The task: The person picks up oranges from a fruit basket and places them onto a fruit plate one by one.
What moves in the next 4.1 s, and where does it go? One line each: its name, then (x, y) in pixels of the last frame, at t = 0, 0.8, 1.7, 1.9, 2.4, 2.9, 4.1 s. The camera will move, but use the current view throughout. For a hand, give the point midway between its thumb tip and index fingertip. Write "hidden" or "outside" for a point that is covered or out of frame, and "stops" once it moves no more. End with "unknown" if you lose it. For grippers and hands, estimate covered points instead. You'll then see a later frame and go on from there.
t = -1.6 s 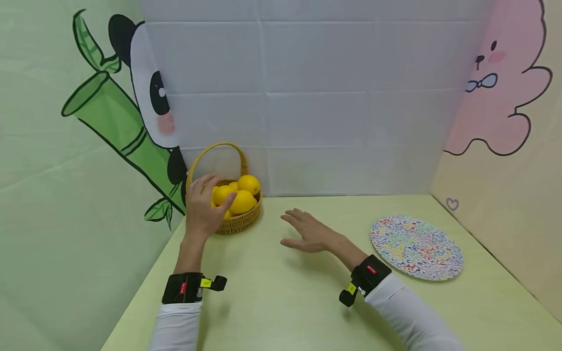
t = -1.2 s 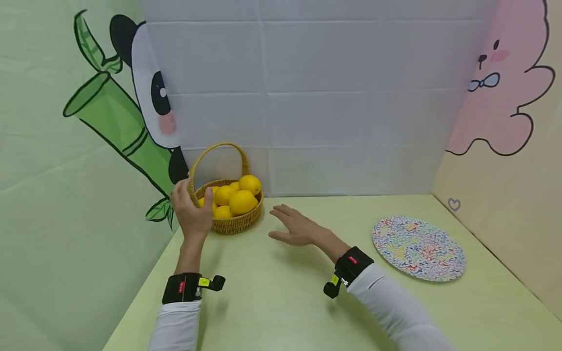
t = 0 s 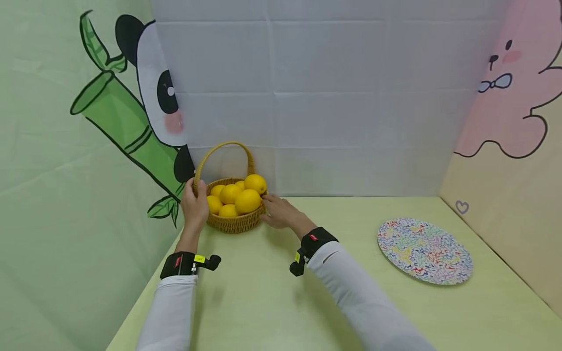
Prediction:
wicker basket with handle: (232, 206) (241, 210) (262, 219) (269, 221) (282, 225) (293, 229) (297, 231)
yellow-orange citrus fruit: (248, 201) (258, 206) (278, 218) (285, 220) (299, 226) (309, 231) (313, 234)
yellow-orange citrus fruit: (256, 184) (263, 189) (285, 198) (292, 200) (307, 204) (318, 209) (323, 211)
yellow-orange citrus fruit: (230, 194) (238, 199) (259, 207) (266, 209) (279, 213) (289, 217) (294, 218)
left hand: (193, 179) (202, 191) (221, 199) (228, 200) (242, 202) (251, 205) (257, 208)
right hand: (254, 207) (265, 213) (286, 226) (293, 228) (307, 233) (318, 239) (320, 235)

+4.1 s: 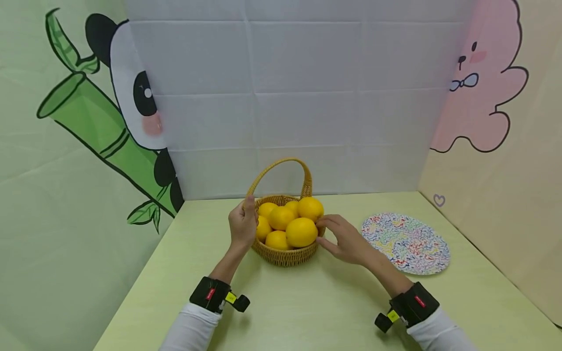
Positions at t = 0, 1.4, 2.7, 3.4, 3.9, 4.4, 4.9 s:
yellow-orange citrus fruit: (301, 232) (300, 233) (331, 216) (356, 211) (377, 206) (388, 205) (387, 208)
right hand: (308, 233) (282, 232) (313, 217) (341, 210) (363, 203) (375, 201) (375, 203)

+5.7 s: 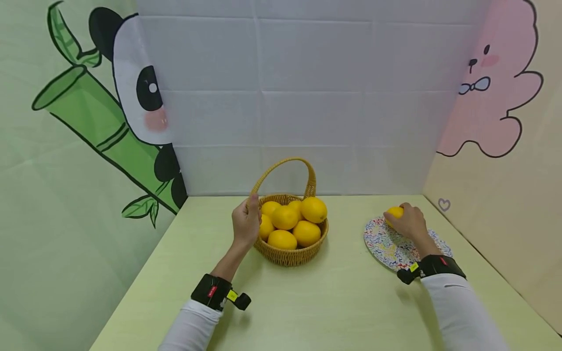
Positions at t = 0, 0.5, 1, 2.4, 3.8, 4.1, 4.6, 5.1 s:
left hand: (249, 207) (248, 207) (248, 208) (248, 208) (262, 199) (259, 200) (245, 206) (245, 205)
right hand: (384, 210) (384, 208) (385, 209) (374, 201) (307, 194) (300, 197) (292, 208) (293, 208)

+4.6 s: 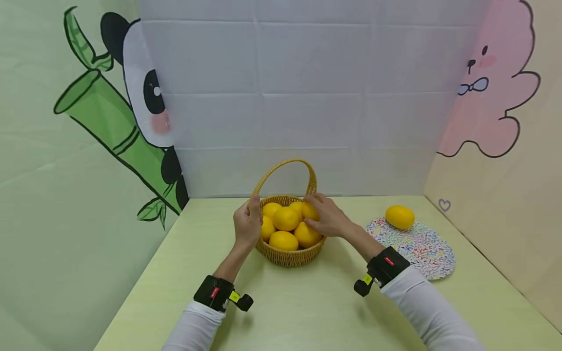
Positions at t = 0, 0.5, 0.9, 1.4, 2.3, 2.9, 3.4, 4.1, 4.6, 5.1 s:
yellow-orange citrus fruit: (314, 211) (314, 210) (314, 210) (314, 210) (323, 210) (345, 210) (374, 209) (381, 217) (380, 220) (380, 221)
right hand: (296, 209) (296, 209) (296, 209) (297, 207) (307, 207) (329, 208) (358, 207) (365, 217) (363, 220) (362, 221)

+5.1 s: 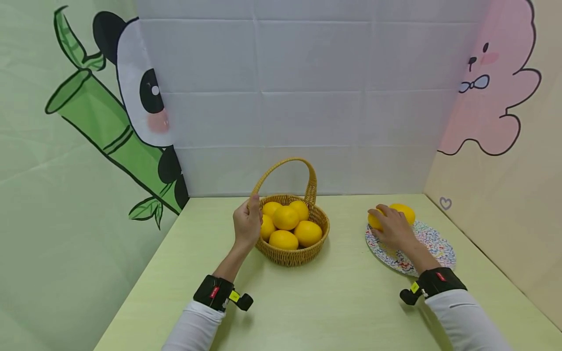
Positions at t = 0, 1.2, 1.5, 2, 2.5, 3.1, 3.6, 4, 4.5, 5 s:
right hand: (362, 220) (361, 221) (359, 220) (358, 216) (347, 212) (324, 212) (301, 213) (287, 215) (275, 216) (270, 217)

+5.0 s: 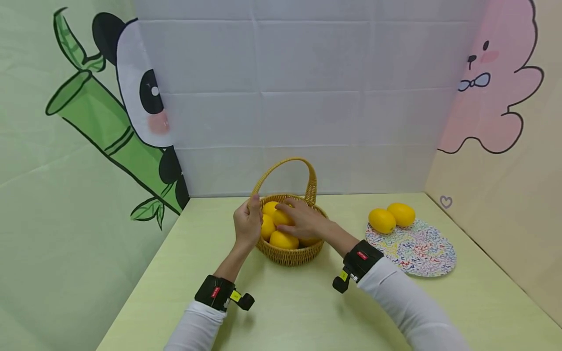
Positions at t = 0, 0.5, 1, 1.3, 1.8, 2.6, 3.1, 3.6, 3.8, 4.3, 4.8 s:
yellow-orange citrus fruit: (286, 217) (286, 218) (286, 218) (285, 218) (287, 216) (296, 213) (312, 214) (327, 216) (334, 216) (351, 214) (387, 203)
right hand: (269, 217) (268, 217) (268, 217) (269, 217) (272, 215) (281, 211) (295, 212) (313, 214) (320, 214) (339, 213) (375, 202)

